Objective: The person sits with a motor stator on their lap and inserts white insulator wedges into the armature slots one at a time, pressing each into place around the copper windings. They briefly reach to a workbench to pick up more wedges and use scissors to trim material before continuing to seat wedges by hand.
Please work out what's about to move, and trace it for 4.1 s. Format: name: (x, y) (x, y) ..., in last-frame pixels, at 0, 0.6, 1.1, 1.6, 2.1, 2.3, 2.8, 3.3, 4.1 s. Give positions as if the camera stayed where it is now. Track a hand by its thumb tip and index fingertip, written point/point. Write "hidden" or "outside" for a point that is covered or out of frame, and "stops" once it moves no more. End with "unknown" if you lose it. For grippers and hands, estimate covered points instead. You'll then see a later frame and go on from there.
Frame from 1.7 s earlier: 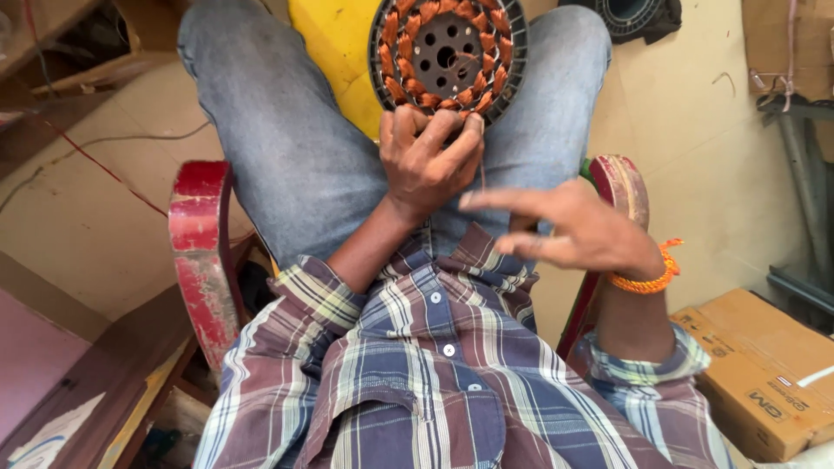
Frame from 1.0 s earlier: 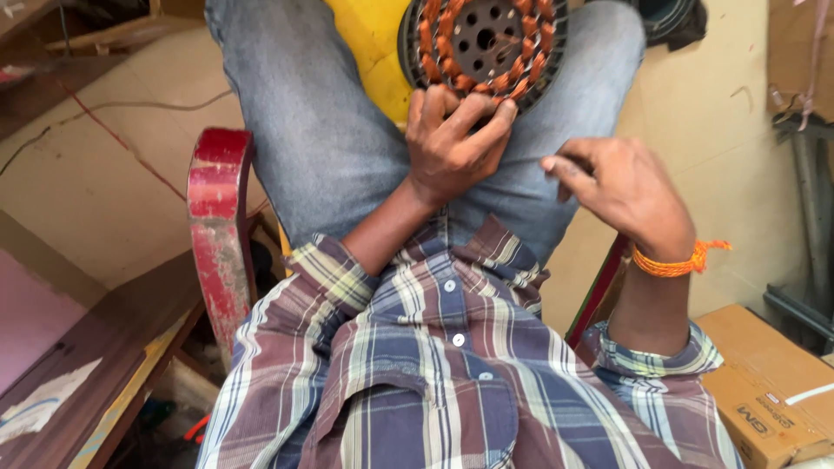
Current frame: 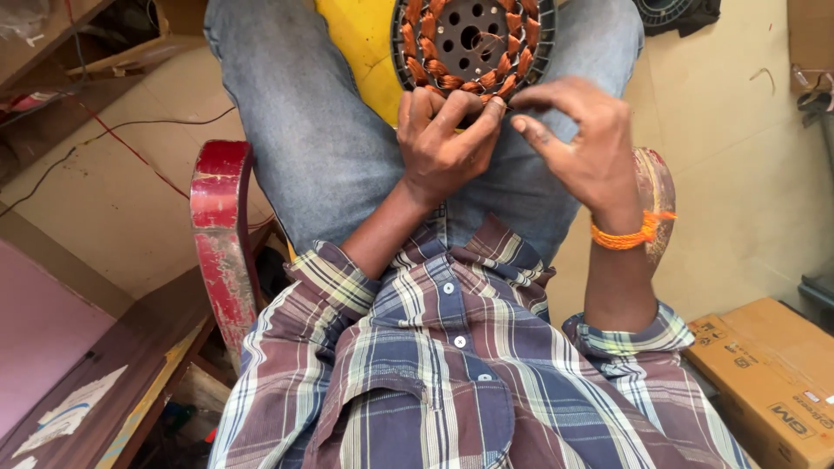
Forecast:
left hand: (496, 111)/(500, 102) (506, 108)/(507, 100) (498, 108)/(505, 99) (506, 118)/(501, 100) (469, 82)/(469, 67) (498, 104)/(495, 74) (479, 98)/(474, 85) (457, 88)/(451, 84) (338, 42)/(339, 44)
right hand: (524, 119)/(530, 94) (737, 94)/(740, 95) (557, 103)/(564, 102) (733, 70)/(716, 81) (655, 75)/(641, 96) (648, 79)/(635, 99) (621, 88)/(609, 104) (627, 93)/(610, 103) (620, 85)/(609, 98)

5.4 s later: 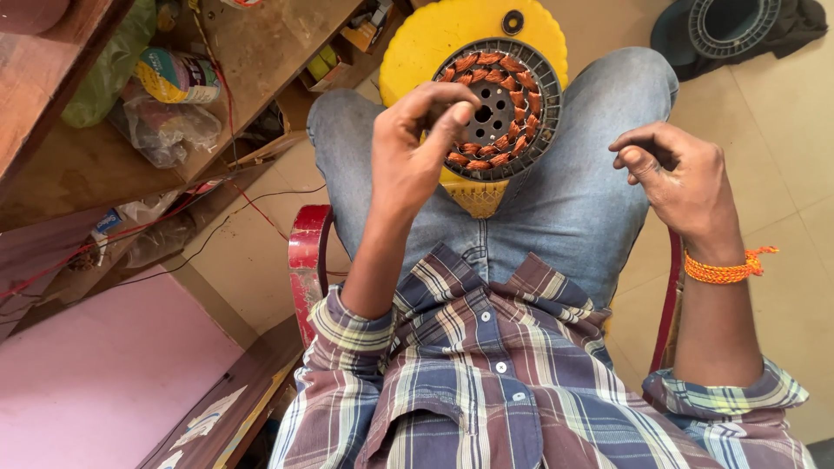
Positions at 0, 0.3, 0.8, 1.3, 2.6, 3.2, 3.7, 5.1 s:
left hand: (465, 109)/(472, 104) (459, 76)/(468, 62) (501, 100)/(493, 94) (430, 143)/(424, 139) (367, 283)/(370, 273) (375, 231)/(379, 232) (328, 226)/(331, 225) unknown
right hand: (619, 149)/(619, 148) (618, 151)/(617, 147) (615, 154)/(615, 149) (616, 156)/(614, 150) (714, 85)/(699, 99) (751, 40)/(709, 70) (729, 59)/(684, 86) (610, 95)/(604, 79)

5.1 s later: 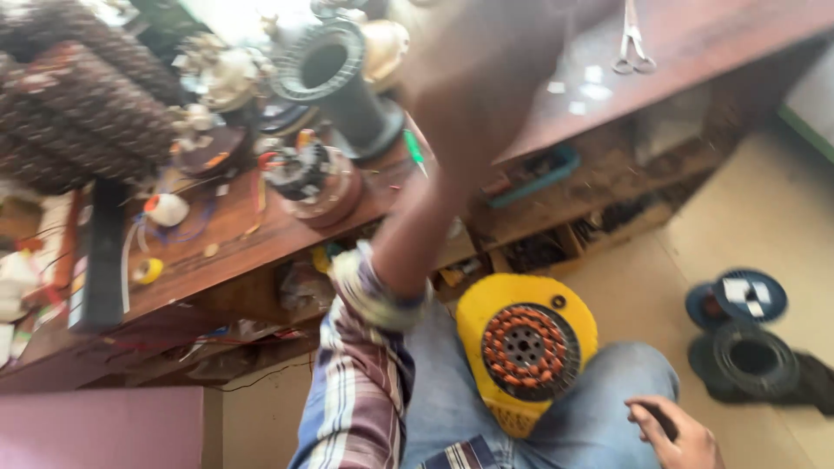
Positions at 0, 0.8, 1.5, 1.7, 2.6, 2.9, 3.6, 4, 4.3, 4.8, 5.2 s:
steel scissors: (632, 39) (632, 39) (632, 39) (632, 39) (632, 39) (632, 39) (632, 39) (632, 39) (632, 39) (613, 39) (665, 88)
long white insulation strip: hidden (613, 427) (574, 380) (571, 397) (592, 407) (599, 418) (593, 415) (587, 430) (600, 395) (534, 288) (492, 264)
left hand: (580, 113)/(597, 74) (493, 369)/(508, 358) (563, 373)/(571, 362) (560, 381)/(551, 333) (575, 393)/(577, 362) (578, 393)/(588, 372) (554, 414)/(566, 403) (533, 427)/(537, 419) (493, 402)/(497, 389) (454, 347)/(465, 343) (447, 344)/(459, 340)
right hand: (630, 390)/(628, 377) outside/(809, 385) (569, 403)/(557, 398) (579, 400)/(568, 384) (588, 397)/(578, 382) (591, 396)/(580, 379) (591, 426)/(594, 415) (556, 430)/(558, 418) (615, 318)/(605, 310) (597, 55)/(595, 39) (649, 100)/(686, 50)

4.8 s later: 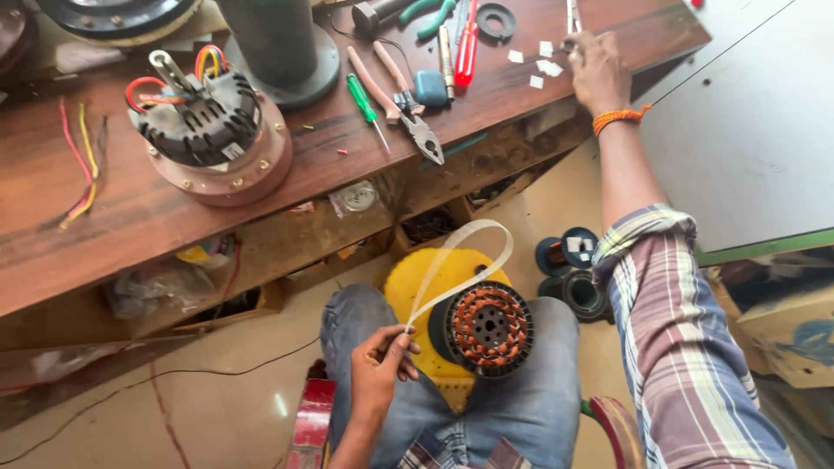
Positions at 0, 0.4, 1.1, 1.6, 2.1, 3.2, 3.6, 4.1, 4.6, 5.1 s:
steel scissors: (573, 18) (596, 78) (516, 423) (464, 397) (453, 401) (473, 438) (464, 431) (616, 418) (451, 306) (522, 299)
long white insulation strip: (459, 261) (412, 238) (465, 267) (447, 284) (518, 327) (507, 329) (492, 366) (483, 373) (418, 368) (471, 366)
left hand: (405, 336)/(413, 328) (393, 333)/(401, 326) (415, 347)/(422, 336) (416, 347)/(419, 335) (431, 366)/(437, 358) (454, 422)/(469, 398) (447, 424)/(458, 412) (434, 403)/(448, 403) (415, 374)/(429, 371) (414, 350)/(425, 337)
right hand: (564, 31)/(563, 13) (591, 86)/(624, 46) outside/(487, 449) outside/(453, 424) outside/(444, 426) outside outside outside/(559, 420) (445, 380)/(436, 331) (477, 378)/(483, 342)

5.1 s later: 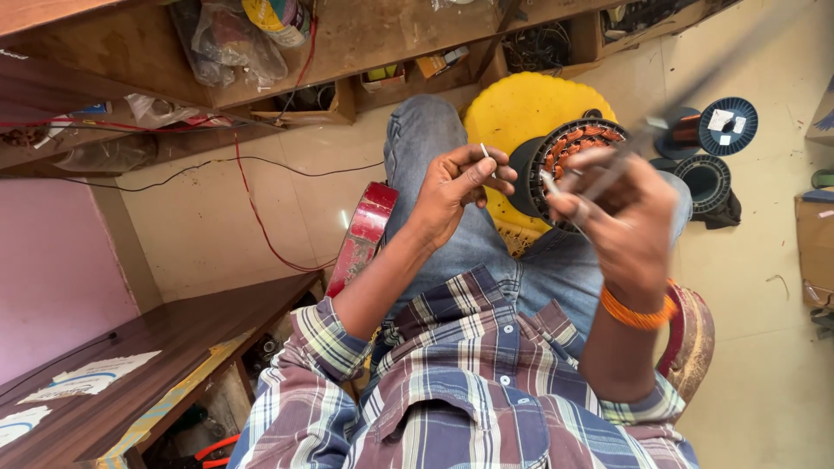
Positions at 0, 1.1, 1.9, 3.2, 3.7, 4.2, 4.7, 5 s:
steel scissors: (658, 117) hidden (627, 181) (607, 168) (598, 170) (599, 166) (592, 169) (593, 185)
long white insulation strip: (554, 189) (770, 389) (526, 252) (545, 285) (532, 273) (538, 279) (514, 228) (516, 194)
left hand: (490, 162)/(505, 154) (510, 221)/(523, 220) (531, 214)/(541, 213) (533, 219)/(548, 197) (516, 195)/(525, 176) (519, 204)/(531, 184) (501, 182)/(480, 130) (514, 186)/(518, 141)
right hand: (558, 202)/(579, 166) outside (532, 227)/(554, 199) (539, 222)/(569, 173) (524, 214)/(553, 171) (529, 212)/(555, 173) (511, 202)/(539, 175) (521, 202)/(544, 181)

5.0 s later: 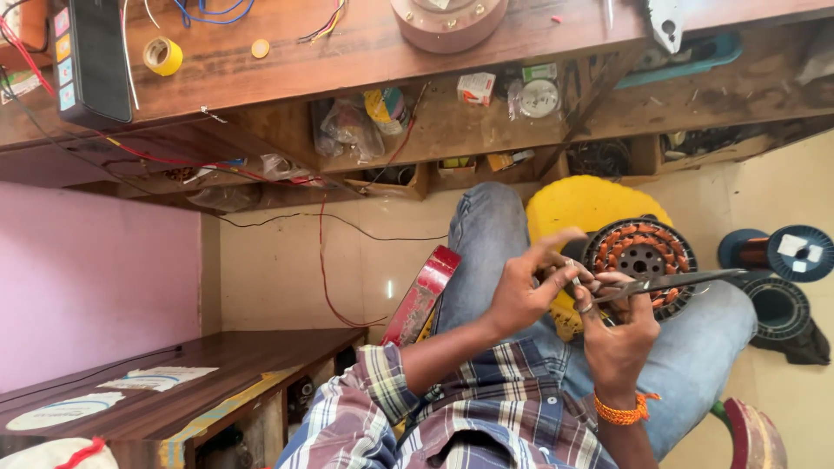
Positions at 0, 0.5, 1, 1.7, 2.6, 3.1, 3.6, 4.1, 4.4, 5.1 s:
copper-wound motor stator: (640, 266) (640, 266) (640, 266) (640, 266) (640, 266) (640, 266) (640, 266) (626, 271) (613, 284) (582, 279)
black plastic spool stand: (580, 254) (580, 254) (580, 254) (580, 254) (580, 254) (580, 254) (580, 254) (678, 293) (633, 241) (588, 231)
steel scissors: (652, 283) (634, 277) (703, 326) (573, 292) outside hidden hidden hidden hidden hidden
long white insulation strip: (575, 280) (573, 294) (555, 138) (650, 260) hidden hidden hidden hidden hidden hidden
small white insulator wedge: hidden hidden hidden hidden hidden (583, 37) (578, 239) (574, 290) (567, 347) (530, 305)
left hand: (574, 271)/(581, 233) (554, 295)/(557, 287) (494, 212)/(493, 213) (566, 270)/(559, 274) outside (586, 32)/(600, 41) (570, 238)/(575, 247) (575, 282)/(582, 288) (568, 339)/(576, 345) (527, 304)/(529, 304)
right hand: (579, 289)/(603, 273) (580, 299)/(595, 282) (658, 324)/(676, 302) (560, 366)/(551, 318) outside unknown

